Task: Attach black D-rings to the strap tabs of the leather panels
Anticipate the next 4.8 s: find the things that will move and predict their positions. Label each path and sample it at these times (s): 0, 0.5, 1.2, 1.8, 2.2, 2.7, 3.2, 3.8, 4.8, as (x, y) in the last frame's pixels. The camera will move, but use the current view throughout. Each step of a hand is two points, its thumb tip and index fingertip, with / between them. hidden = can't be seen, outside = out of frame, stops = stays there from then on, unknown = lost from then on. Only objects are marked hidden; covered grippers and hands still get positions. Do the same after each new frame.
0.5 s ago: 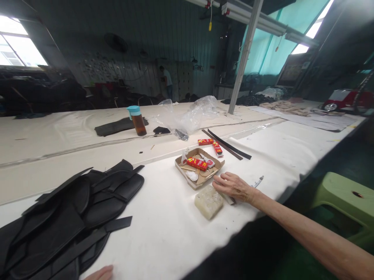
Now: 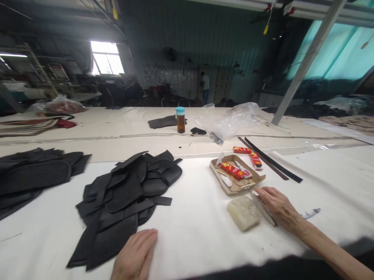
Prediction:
white-handled awl: (264, 210) (256, 207) (244, 203) stops
pile of black leather panels: (126, 198) (112, 202) (101, 193) (97, 184) (98, 187) (96, 192) stops
clear plastic D-ring bag: (209, 124) (209, 124) (209, 124) (209, 124) (206, 133) (173, 168) (179, 182) (181, 180) (171, 168)
bunch of black D-rings: (216, 138) (216, 138) (216, 138) (215, 140) (214, 141) (191, 155) (189, 160) (186, 158) (179, 183)
left hand: (149, 247)/(157, 238) (157, 228)/(162, 213) (149, 184)/(147, 176) (159, 186)/(160, 183) (159, 189)/(161, 188) (147, 175)/(151, 171) (157, 182)/(162, 179) (160, 191)/(163, 189) (164, 193)/(165, 187)

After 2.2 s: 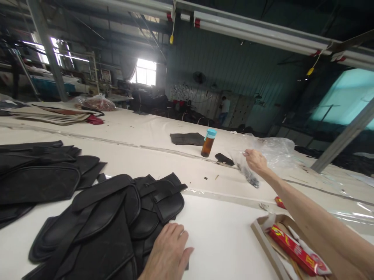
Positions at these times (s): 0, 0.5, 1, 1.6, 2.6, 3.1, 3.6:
pile of black leather panels: (111, 222) (107, 236) stops
clear plastic D-ring bag: (244, 165) (211, 216) (215, 240) (217, 237) (215, 221) (224, 207) (235, 196)
bunch of black D-rings: (250, 177) (227, 193) (220, 197) (217, 194) (214, 241) (216, 256) (213, 263)
left hand: (186, 245)/(190, 245) (178, 222)/(180, 210) (191, 239)/(196, 232) (194, 261)/(198, 256) (198, 265)/(197, 249) (201, 268)/(199, 223) (200, 274)/(199, 223)
right hand: (243, 154)/(243, 152) (236, 262)/(229, 274) (234, 184)/(233, 183) (223, 176)/(224, 172) (230, 161)/(227, 166) (245, 147)/(241, 152) (262, 137)/(259, 142)

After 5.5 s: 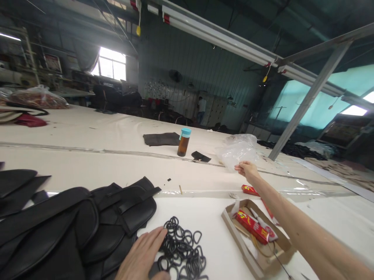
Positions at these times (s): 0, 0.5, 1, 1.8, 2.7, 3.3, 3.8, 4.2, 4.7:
clear plastic D-ring bag: (234, 158) (233, 167) stops
bunch of black D-rings: (182, 250) (182, 250) (175, 248) (183, 242) (184, 256) stops
left hand: (154, 273)/(165, 233) outside/(167, 235) outside/(155, 251) outside/(145, 279) (165, 276)/(169, 268) (164, 275)/(166, 268) (164, 274)/(167, 269) (165, 273)/(167, 267) (164, 276)/(167, 270)
right hand: (236, 159)/(236, 159) (217, 266)/(213, 258) (159, 277)/(153, 253) (169, 238)/(166, 238) outside outside outside outside outside

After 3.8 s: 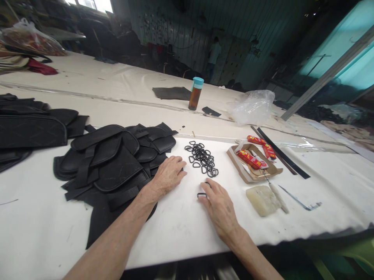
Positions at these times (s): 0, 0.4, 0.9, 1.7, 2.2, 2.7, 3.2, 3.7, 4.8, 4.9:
black D-ring: (202, 196) (199, 229) stops
black D-ring: (197, 199) (191, 212) stops
black D-ring: hidden hidden (209, 178) (209, 178) (197, 199) (192, 200) stops
black D-ring: hidden hidden hidden hidden (203, 196) (196, 207) stops
black D-ring: hidden hidden hidden hidden hidden hidden (211, 197) (216, 218) stops
right hand: (204, 195)/(201, 187) (215, 190)/(208, 186) (221, 187)/(210, 183) (218, 185)/(211, 179) (208, 200)/(202, 203) (215, 175)/(209, 173) (216, 202)/(208, 205) (219, 173)/(211, 169) (208, 180)/(198, 177) (211, 187)/(200, 185)

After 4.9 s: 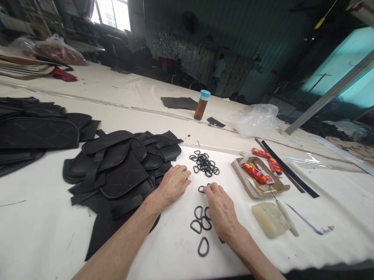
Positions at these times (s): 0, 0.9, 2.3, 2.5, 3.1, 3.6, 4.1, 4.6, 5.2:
right hand: (216, 200)/(204, 196) (215, 184)/(209, 183) (221, 176)/(215, 172) (219, 174)/(215, 171) (220, 197)/(220, 199) (215, 175)/(210, 173) (220, 190)/(218, 192) (213, 170)/(213, 166) (207, 174)/(209, 178)

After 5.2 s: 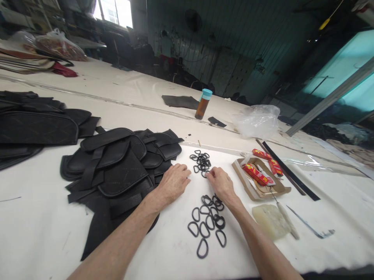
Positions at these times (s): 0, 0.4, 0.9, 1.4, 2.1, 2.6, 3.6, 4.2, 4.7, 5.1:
right hand: (208, 174)/(210, 178) (209, 186)/(208, 188) (199, 169)/(198, 171) (204, 193)/(203, 195) (207, 181)/(206, 182) (213, 170)/(210, 167) (216, 171)/(212, 172) (215, 168)/(208, 166) stops

